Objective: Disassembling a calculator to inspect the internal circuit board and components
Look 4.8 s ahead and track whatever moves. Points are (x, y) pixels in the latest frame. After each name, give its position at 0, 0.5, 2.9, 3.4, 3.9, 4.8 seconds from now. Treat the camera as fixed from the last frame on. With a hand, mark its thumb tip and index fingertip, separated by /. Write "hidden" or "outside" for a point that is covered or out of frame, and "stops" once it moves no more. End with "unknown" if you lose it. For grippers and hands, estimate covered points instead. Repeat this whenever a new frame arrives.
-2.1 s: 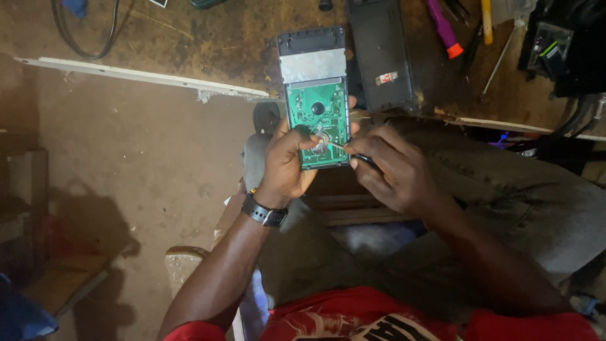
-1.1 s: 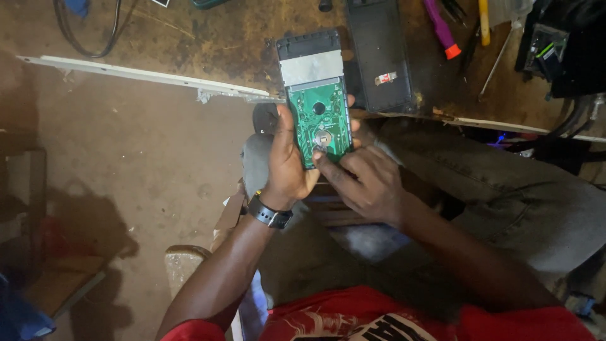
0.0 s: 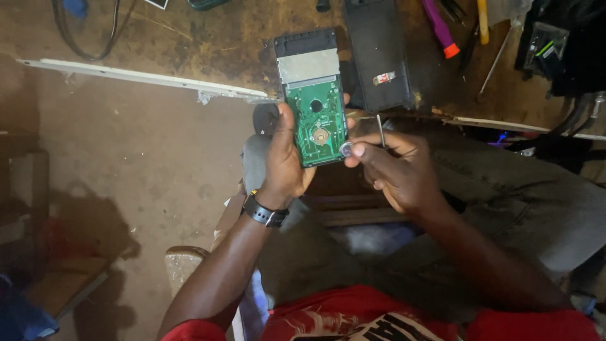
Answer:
opened calculator with green circuit board: (312, 98) (302, 113) outside outside outside (172, 230)
silver coin cell battery: (347, 150) (367, 162) hidden hidden hidden hidden
small black screwdriver: (383, 135) (420, 134) hidden hidden hidden hidden
left hand: (283, 102)/(330, 87) (260, 121)/(317, 96) outside outside outside (124, 274)/(186, 191)
right hand: (356, 151)/(352, 143) (380, 157)/(375, 142) unknown

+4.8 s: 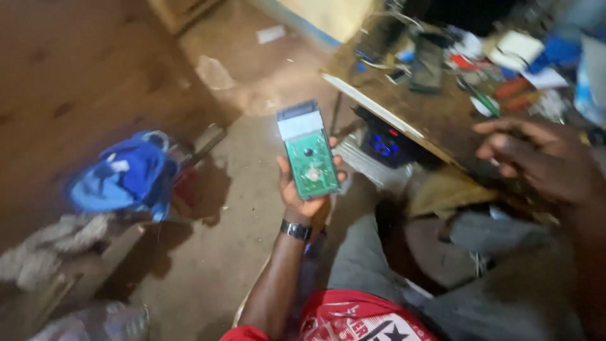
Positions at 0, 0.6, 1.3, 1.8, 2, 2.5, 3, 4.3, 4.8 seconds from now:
opened calculator with green circuit board: (308, 151) (373, 132) (386, 140) (379, 137) stops
green-handled tool: (483, 99) (483, 99) (483, 99) (437, 54) (435, 52) hidden hidden hidden hidden
crumpled white tissue: (485, 106) (485, 106) (485, 106) (437, 60) (437, 61) (448, 51) (447, 48) (450, 49) hidden
left hand: (279, 160)/(321, 136) (353, 127)/(384, 121) (367, 133)/(393, 128) (358, 134)/(390, 131) (357, 134)/(387, 131) (351, 133)/(380, 127) (353, 133)/(383, 127) (348, 132)/(383, 127) (350, 137)/(391, 133)
right hand: (494, 137)/(478, 131) (408, 147)/(404, 137) (427, 124)/(425, 118) (439, 71)/(445, 55) (446, 64)/(445, 55) (464, 49)/(460, 39) (452, 58)/(453, 55) (475, 118)/(484, 107) (478, 120)/(490, 109)

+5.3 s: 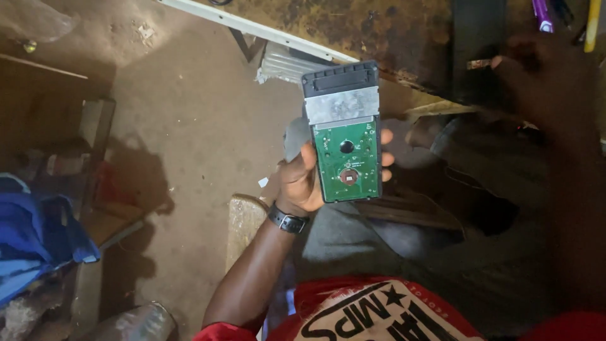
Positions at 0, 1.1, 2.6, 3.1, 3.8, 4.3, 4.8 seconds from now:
opened calculator with green circuit board: (345, 133) (334, 125) (350, 124) (352, 123) (362, 127) stops
left hand: (308, 151)/(370, 116) (303, 147)/(362, 113) (361, 164)/(352, 125) (365, 171)/(353, 127) (374, 176)/(363, 132) (370, 176)/(361, 129) (365, 174)/(363, 126)
right hand: (498, 61)/(511, 45) (371, 179)/(386, 162) (380, 187)/(400, 151) (383, 182)/(404, 146) (384, 179)/(402, 149) (385, 171)/(395, 151) (391, 163)/(395, 145)

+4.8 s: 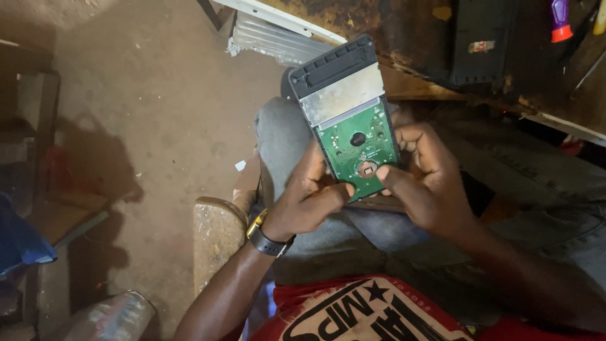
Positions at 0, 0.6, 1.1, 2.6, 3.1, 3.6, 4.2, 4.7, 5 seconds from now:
opened calculator with green circuit board: (348, 120) (348, 120) (346, 119) (487, 16) (491, 10) (475, 15) (344, 134) (331, 150) (336, 140)
dark calculator cover with sticker: (482, 38) (482, 38) (482, 38) (482, 38) (490, 18) (479, 27) (361, 156) (371, 169) (375, 151)
left hand: (351, 183)/(350, 125) (351, 181)/(349, 123) (347, 179)/(348, 125) (370, 179)/(380, 141) (369, 181)/(380, 143) (368, 177)/(377, 139) (319, 136)/(335, 138) (309, 132)/(323, 130) (301, 127)/(310, 105)
right hand: (381, 170)/(385, 147) (371, 169)/(379, 147) (370, 174)/(378, 143) (501, 34)/(511, 23) (442, 62)/outside (430, 86)/(526, 4) (343, 201)/(382, 116) (357, 174)/(348, 151) (368, 160)/(363, 139)

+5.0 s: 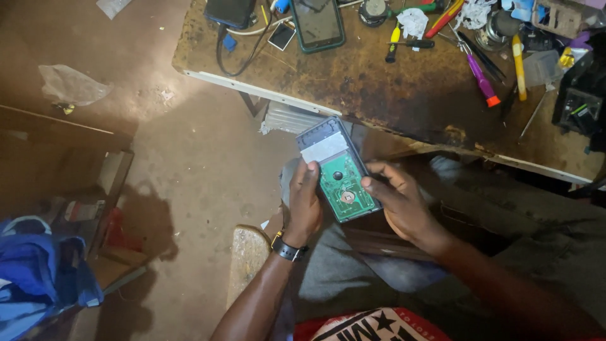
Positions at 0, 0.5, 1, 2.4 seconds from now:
opened calculator with green circuit board: (336, 170) (334, 171) (317, 169) (212, 223)
dark calculator cover with sticker: (351, 161) (348, 162) (340, 161) (322, 208)
left hand: (311, 159)/(317, 148) (319, 160)/(310, 141) (300, 164)/(283, 153) (156, 253)/(190, 204)
right hand: (360, 184)/(356, 172) (353, 182)/(353, 174) (350, 179)/(327, 169) (344, 200)/(332, 180)

